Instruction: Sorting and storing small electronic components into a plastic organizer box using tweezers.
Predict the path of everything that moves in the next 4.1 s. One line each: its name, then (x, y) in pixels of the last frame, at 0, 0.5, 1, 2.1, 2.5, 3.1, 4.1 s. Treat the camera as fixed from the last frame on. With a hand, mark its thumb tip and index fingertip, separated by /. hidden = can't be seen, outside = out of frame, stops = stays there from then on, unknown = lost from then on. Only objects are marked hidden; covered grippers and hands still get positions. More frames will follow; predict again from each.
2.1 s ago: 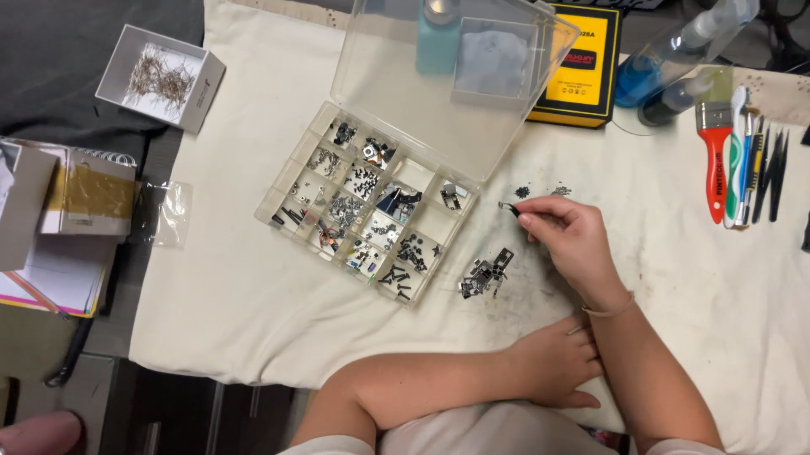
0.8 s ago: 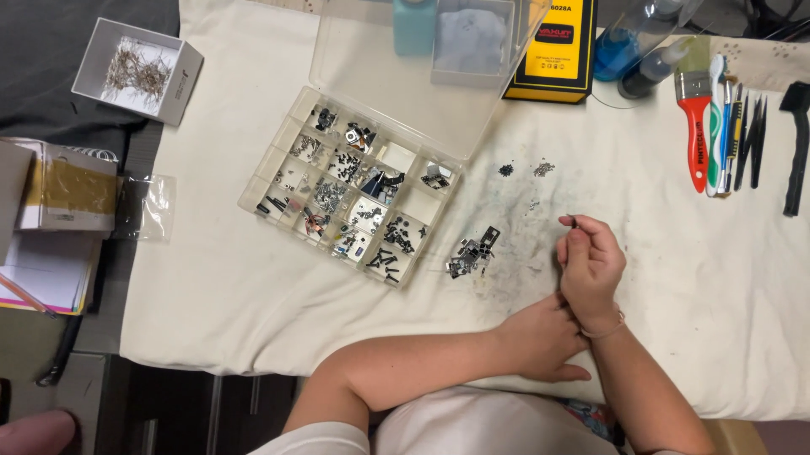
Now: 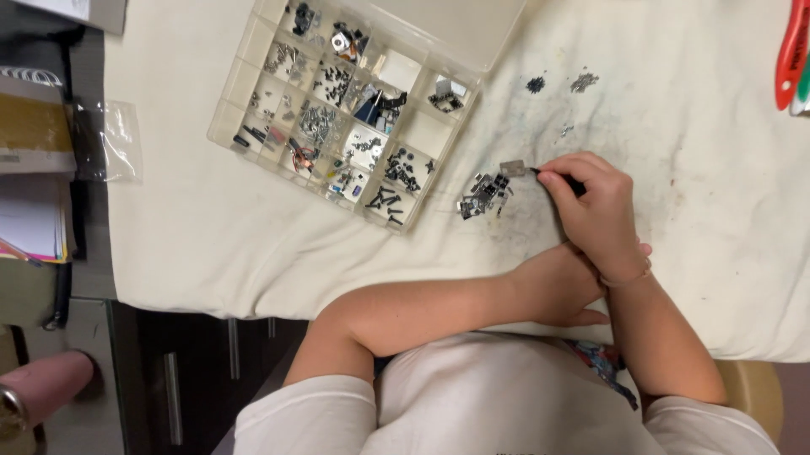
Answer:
black tweezers: (552, 176) (546, 115) (506, 108) (544, 123) (551, 169) (527, 181) (478, 100)
rectangular metal plate: (513, 168) (514, 110) (445, 93) hidden hidden hidden hidden
small dark metal shield: hidden hidden hidden (500, 186) (500, 186) (500, 186) (443, 98)
left hand: (612, 326)/(607, 280) (605, 321)/(621, 268) (615, 322)/(645, 253) (611, 324)/(640, 260) (603, 322)/(637, 261) (615, 320)/(644, 264) (604, 324)/(620, 277)
right hand: (541, 169)/(538, 169) (550, 117)/(550, 111) (499, 107)/(493, 100) (550, 137)/(554, 113) (541, 175)/(536, 151) (532, 181)/(520, 170) (484, 102)/(471, 85)

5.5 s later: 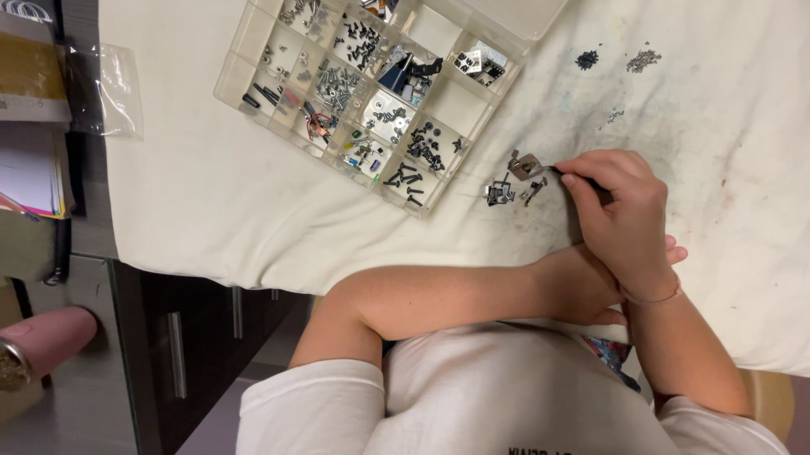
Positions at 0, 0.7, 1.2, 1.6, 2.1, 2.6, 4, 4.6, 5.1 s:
black tweezers: (567, 173) (576, 88) (565, 149) (564, 154) (586, 133) (564, 98) (552, 145) (544, 148) (549, 68)
silver plate with cutout: (525, 166) (527, 75) (468, 54) stops
black rectangular shield: hidden (527, 153) (527, 153) (527, 153) (544, 135) hidden hidden hidden hidden
small silver connector: hidden hidden hidden hidden hidden hidden (515, 148) (523, 148) (514, 62)
left hand: (636, 318)/(679, 259) (620, 325)/(634, 289) (629, 325)/(641, 284) (628, 326)/(634, 285) (625, 327)/(643, 283) (626, 328)/(637, 290) (628, 328)/(621, 292) (627, 328)/(619, 291) (636, 318)/(645, 293)
right hand: (571, 171)/(560, 170) (583, 85)/(574, 83) (570, 149)/(555, 142) (566, 152)/(555, 148) (579, 129)/(573, 127) (568, 97)/(560, 87) (554, 144)/(545, 139) (547, 147)/(535, 145) (545, 69)/(536, 55)

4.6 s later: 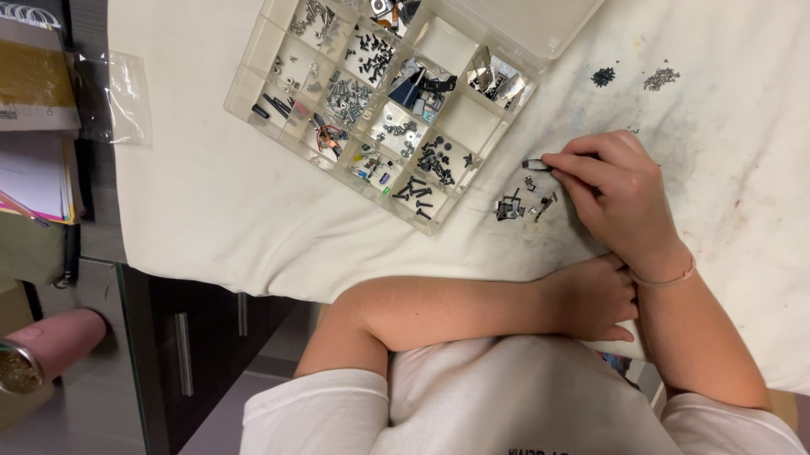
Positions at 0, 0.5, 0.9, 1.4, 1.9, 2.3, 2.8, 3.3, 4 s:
black tweezers: (554, 166) (563, 88) (611, 136) (607, 179) (600, 184) (572, 178) (575, 182) (575, 183) (626, 138)
small silver connector: (533, 164) (527, 80) (594, 126) hidden hidden hidden hidden hidden hidden
tiny round washer: hidden (550, 175) (550, 175) (550, 175) (550, 175) (550, 175) (550, 175) (553, 179) (594, 129)
left hand: (632, 342)/(625, 304) (641, 334)/(651, 309) outside outside outside (646, 350)/(712, 382) (663, 369)/(715, 379) (664, 351)/(714, 381) (617, 350)/(683, 341)
right hand: (557, 164)/(545, 162) (559, 89)/(550, 76) (612, 140)/(606, 127) (609, 174)/(609, 165) (609, 187)/(601, 179) (587, 177)/(575, 173) (588, 181)/(578, 179) (584, 181)/(575, 179) (629, 138)/(622, 127)

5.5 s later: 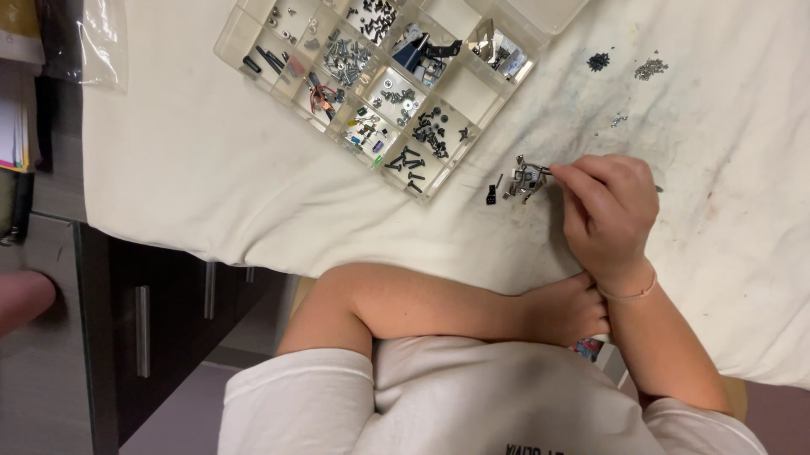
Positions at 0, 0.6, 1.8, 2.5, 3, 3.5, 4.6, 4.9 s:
black tweezers: (552, 172) (605, 142) (613, 161) (614, 162) (614, 108) (623, 150) (635, 92) (549, 54)
open metal shield frame: (529, 177) (584, 142) (576, 159) (582, 157) (590, 103) (605, 148) (612, 85) (503, 54)
left hand: (607, 324)/(594, 327) (610, 218)/(604, 173) (557, 160)/(570, 143) (567, 169)/(568, 144) (557, 164)/(563, 135) (593, 193)/(579, 180) (579, 181)/(582, 168) (575, 180)/(571, 167)
right hand: (561, 167)/(553, 169) (634, 151)/(616, 146) (627, 157)/(615, 157) (631, 161)/(617, 160) (616, 105)/(606, 103) (621, 144)/(620, 142) (628, 80)/(624, 80) (556, 63)/(551, 45)

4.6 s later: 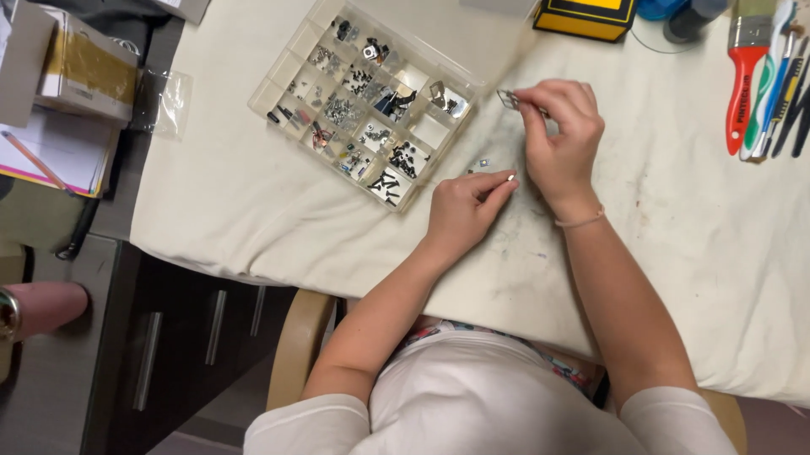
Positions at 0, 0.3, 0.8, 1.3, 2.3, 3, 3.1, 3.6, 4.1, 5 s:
black tweezers: (528, 105) (474, 91) (535, 174) (529, 172) (538, 177) (537, 177) (536, 177) (535, 176) (538, 176) (481, 97)
open metal shield frame: (508, 99) (440, 92) (440, 92) (440, 92) hidden hidden hidden hidden hidden hidden
left hand: (512, 182)/(515, 173) (511, 183)/(508, 175) (500, 173)/(507, 165) (510, 181)/(513, 178) (502, 174)/(503, 170) stops
right hand: (523, 98)/(517, 96) (480, 97)/(474, 85) (528, 174)/(525, 161) (530, 171)/(529, 166) (536, 171)/(528, 169) (534, 171)/(526, 168) (535, 171)/(527, 167) (534, 171)/(525, 168) (537, 170)/(527, 168) (486, 101)/(476, 93)

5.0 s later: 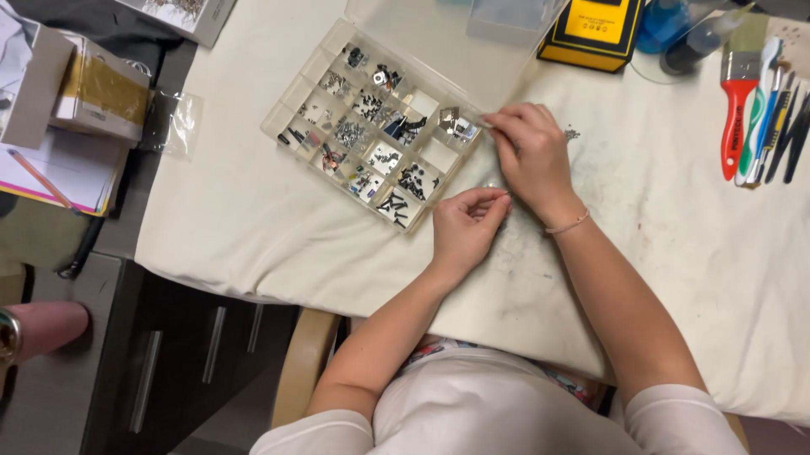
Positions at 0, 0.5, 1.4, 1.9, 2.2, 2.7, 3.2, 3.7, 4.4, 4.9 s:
black tweezers: (489, 125) (480, 129) (521, 191) (524, 193) (531, 169) (497, 121) (484, 127) (503, 183) (483, 129) (494, 185)
small dark metal clip: hidden hidden (493, 182) (495, 182) (513, 163) (481, 121) hidden hidden hidden hidden
small shiny square cover: (489, 185) (489, 185) (489, 185) (489, 185) (489, 185) (489, 185) (489, 185) (491, 185) (472, 127) hidden
left hand: (504, 200)/(504, 193) (505, 198)/(504, 192) (491, 186)/(490, 179) (493, 187)/(490, 179) (504, 195)/(502, 185) (575, 310)/(577, 287) (573, 328)/(594, 279) (576, 330)/(599, 275) (575, 330)/(589, 284) (578, 329)/(590, 288)
right hand: (493, 129)/(483, 121) (491, 131)/(479, 120) (518, 190)/(506, 175) (517, 189)/(506, 178) (531, 166)/(521, 155) (510, 121)/(490, 109) (501, 125)/(482, 113) (513, 180)/(498, 178) (488, 130)/(478, 121) (503, 187)/(492, 182)

